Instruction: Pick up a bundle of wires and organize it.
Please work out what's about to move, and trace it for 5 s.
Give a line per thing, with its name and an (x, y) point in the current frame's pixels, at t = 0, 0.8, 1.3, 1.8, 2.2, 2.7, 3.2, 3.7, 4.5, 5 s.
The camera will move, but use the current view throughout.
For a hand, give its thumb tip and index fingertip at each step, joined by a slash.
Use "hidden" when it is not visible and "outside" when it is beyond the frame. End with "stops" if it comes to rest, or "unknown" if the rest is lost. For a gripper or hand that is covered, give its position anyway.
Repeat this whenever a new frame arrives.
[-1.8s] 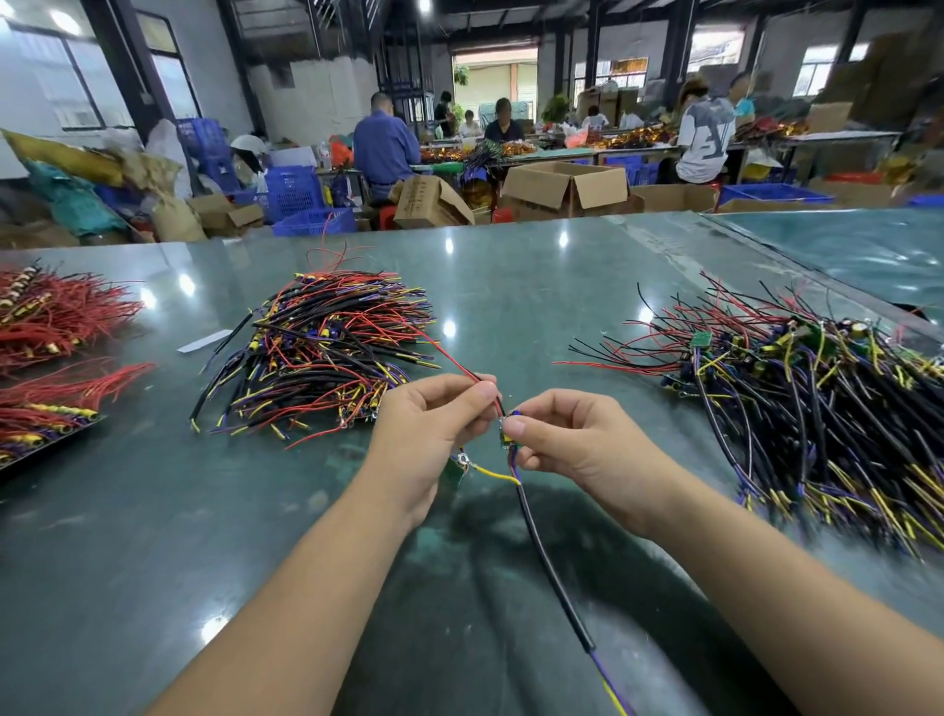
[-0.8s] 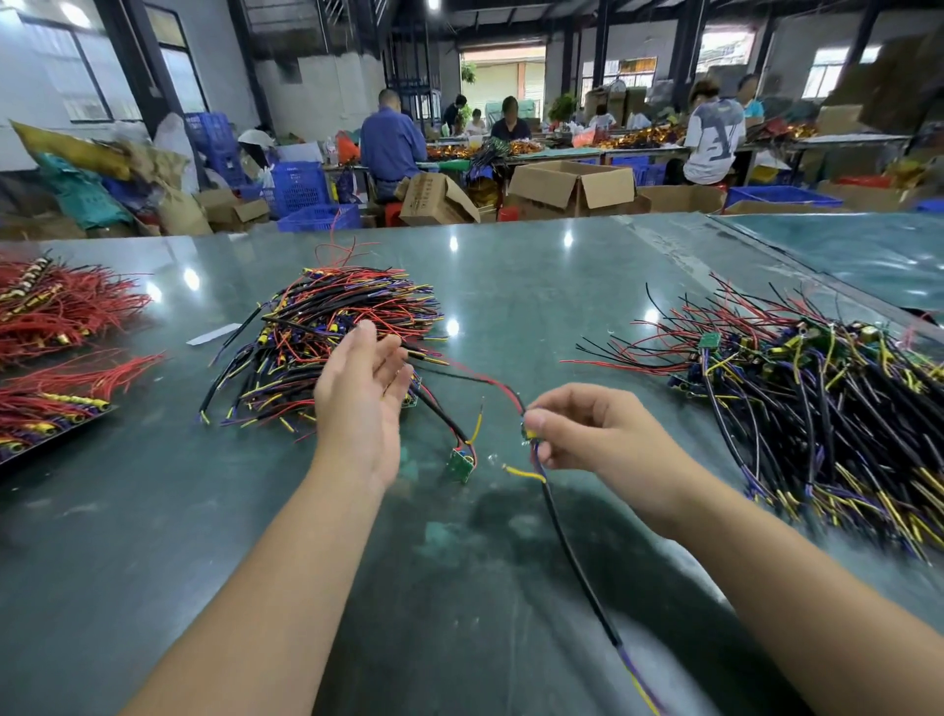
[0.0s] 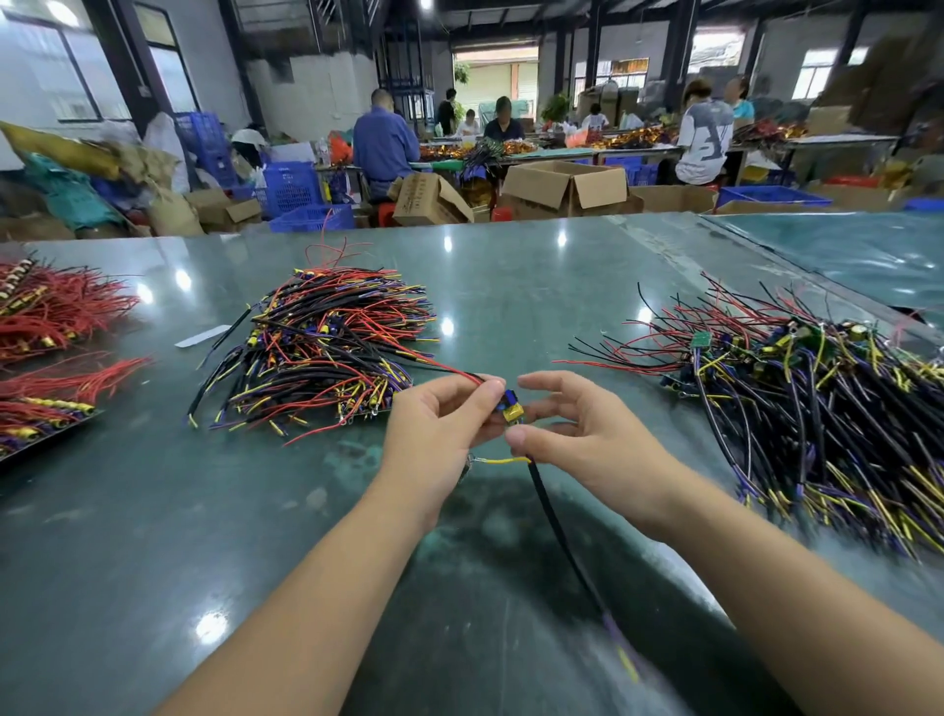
black wire harness with small circuit board: (518, 431) (509, 422) (498, 417) (507, 410) (510, 428) (504, 422) (506, 423) (512, 438) (476, 414) (485, 428)
left hand: (496, 384)/(510, 393) (457, 386)/(475, 364) (404, 354)/(428, 352) (512, 396)/(517, 394) (528, 433)/(502, 421) (507, 406)/(510, 409) (522, 437)/(515, 427) (523, 445)/(519, 439) (464, 416)/(465, 409) (473, 430)/(475, 421)
right hand: (507, 433)/(508, 391) (524, 447)/(509, 439) (511, 436)/(500, 438) (519, 424)/(515, 445) (522, 421)/(544, 458) (528, 427)/(524, 430) (528, 425)/(532, 433) (527, 436)/(538, 447) (519, 416)/(580, 448) (536, 426)/(597, 457)

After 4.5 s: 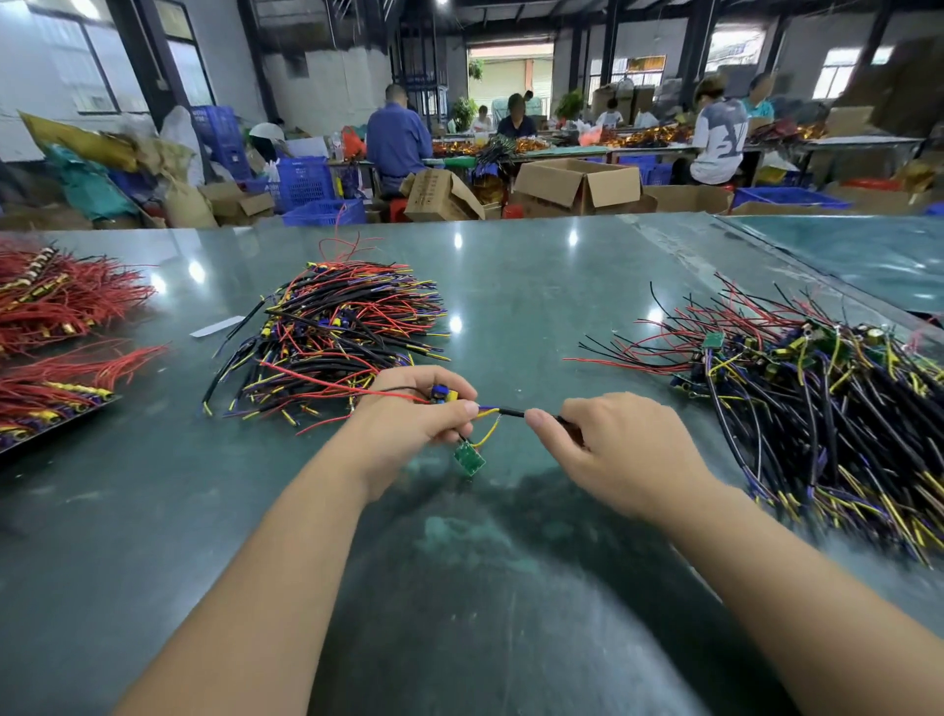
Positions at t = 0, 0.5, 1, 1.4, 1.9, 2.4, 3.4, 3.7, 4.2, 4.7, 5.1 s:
black wire harness with small circuit board: (487, 409) (495, 422) (502, 394) (800, 330) hidden hidden hidden hidden hidden hidden hidden
black wire harness with small circuit board: (466, 450) (466, 450) (466, 450) (466, 450) (461, 431) (547, 386) (542, 409) (543, 411) (539, 419) (529, 414) (528, 424)
left hand: (475, 410)/(476, 403) (483, 424)/(485, 415) (485, 394)/(481, 371) (462, 373)/(465, 356) (503, 449)/(496, 436) (547, 431)/(524, 363) (510, 388)/(521, 383) (506, 390)/(512, 385) (510, 391)/(515, 382) (486, 369)/(486, 362) (444, 351)/(438, 343)
right hand: (530, 412)/(590, 445) (546, 421)/(606, 455) (543, 403)/(544, 401) (794, 342)/(801, 330) (637, 376)/(618, 370) (549, 380)/(525, 395) (520, 397)/(537, 425) (516, 407)/(514, 422) (521, 415)/(514, 426) (512, 418)/(512, 416) (508, 432)/(511, 434)

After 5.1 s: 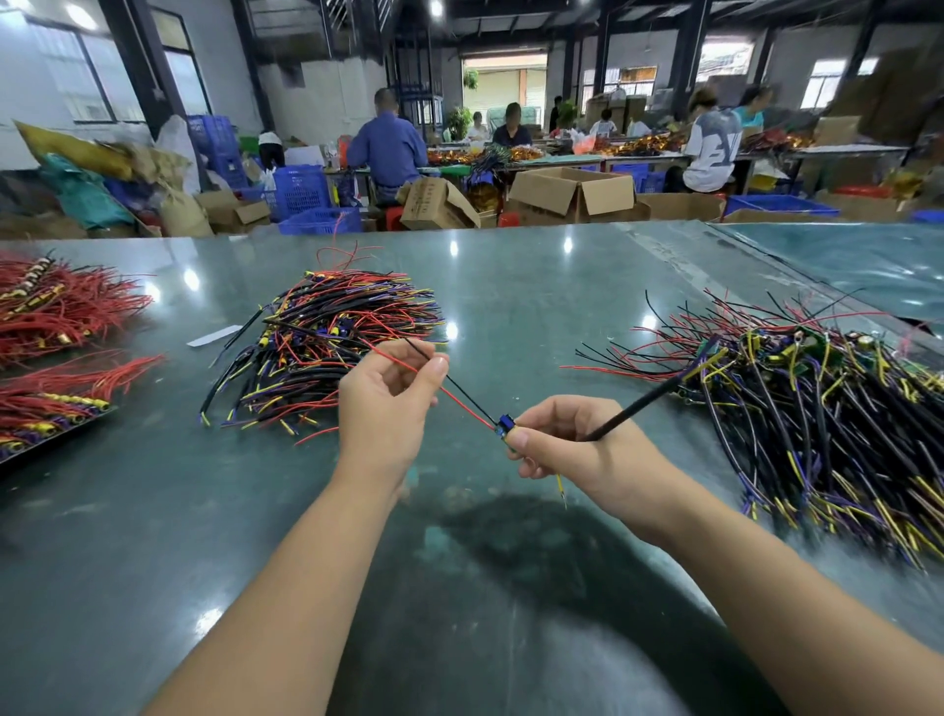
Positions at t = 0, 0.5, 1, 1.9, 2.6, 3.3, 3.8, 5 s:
black wire harness with small circuit board: (528, 433) (543, 433) (540, 418) (524, 408) (521, 403) (514, 386) (513, 401) (544, 394)
left hand: (443, 360)/(437, 351) (406, 342)/(406, 332) (485, 383)/(507, 391) (485, 388)/(495, 382) (545, 410)/(517, 404) (499, 384)/(508, 372) (496, 403)/(494, 383) (526, 412)/(536, 378)
right hand: (507, 440)/(510, 442) (526, 442)/(526, 448) (545, 397)/(559, 395) (539, 424)/(550, 404) (534, 404)/(546, 406) (554, 397)/(559, 378) (530, 414)/(536, 400) (543, 400)/(559, 393)

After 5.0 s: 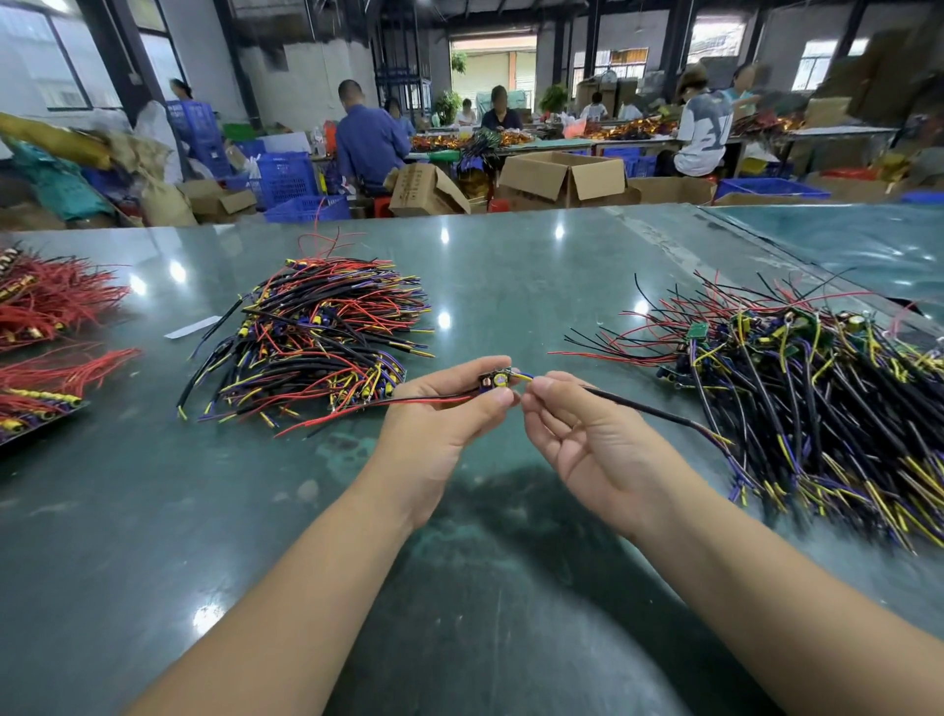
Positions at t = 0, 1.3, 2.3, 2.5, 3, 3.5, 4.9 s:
black wire harness with small circuit board: (528, 379) (517, 387) (517, 385) (498, 372) (495, 373) (483, 364) (773, 240)
left hand: (511, 398)/(520, 363) (504, 399)/(499, 375) (498, 386)/(491, 373) (468, 371)/(459, 359) (468, 370)/(459, 358) (453, 366)/(441, 356) (475, 372)/(481, 342)
right hand: (528, 385)/(545, 379) (520, 394)/(521, 390) (525, 377)/(518, 382) (597, 344)/(561, 355) (631, 338)/(600, 361) (643, 335)/(598, 345) (810, 252)/(786, 274)

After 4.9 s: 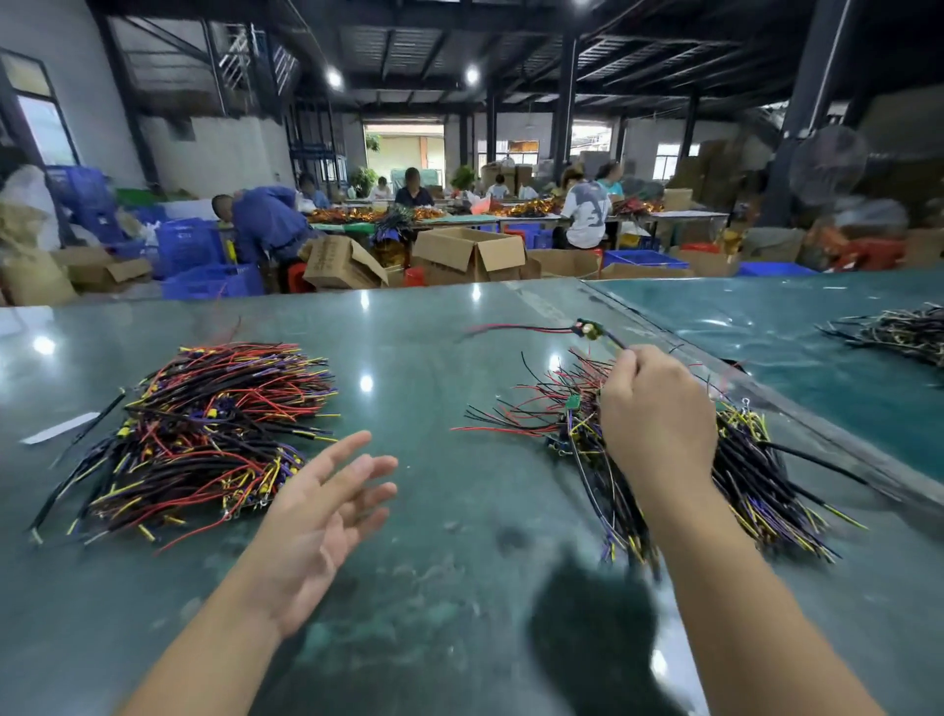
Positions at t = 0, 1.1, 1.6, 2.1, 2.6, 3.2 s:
bundle of black, red and yellow wires: (199, 484) (213, 484) (374, 483) (378, 483) (385, 450) (334, 457)
left hand: (367, 468)/(376, 434) (263, 496)/(279, 485) (388, 512)/(410, 507) (334, 477)/(352, 464) (311, 447)/(317, 445) (345, 466)/(383, 465)
right hand: (631, 348)/(622, 361) (455, 486)/(431, 489) (412, 519)/(415, 457) (411, 514)/(414, 460) (436, 462)/(445, 451) (402, 492)/(406, 439)

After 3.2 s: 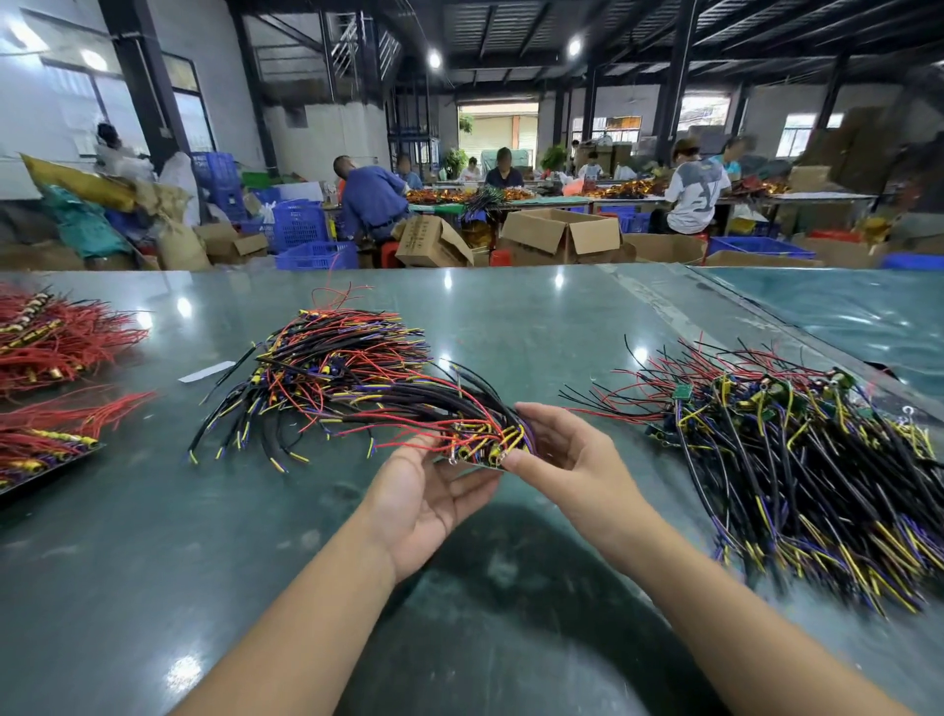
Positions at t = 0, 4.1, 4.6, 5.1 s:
bundle of black, red and yellow wires: (443, 416) (438, 460) (436, 460) (423, 475)
right hand: (502, 460)/(509, 408) (536, 464)/(511, 457) (537, 460)/(512, 454) (547, 442)/(528, 438)

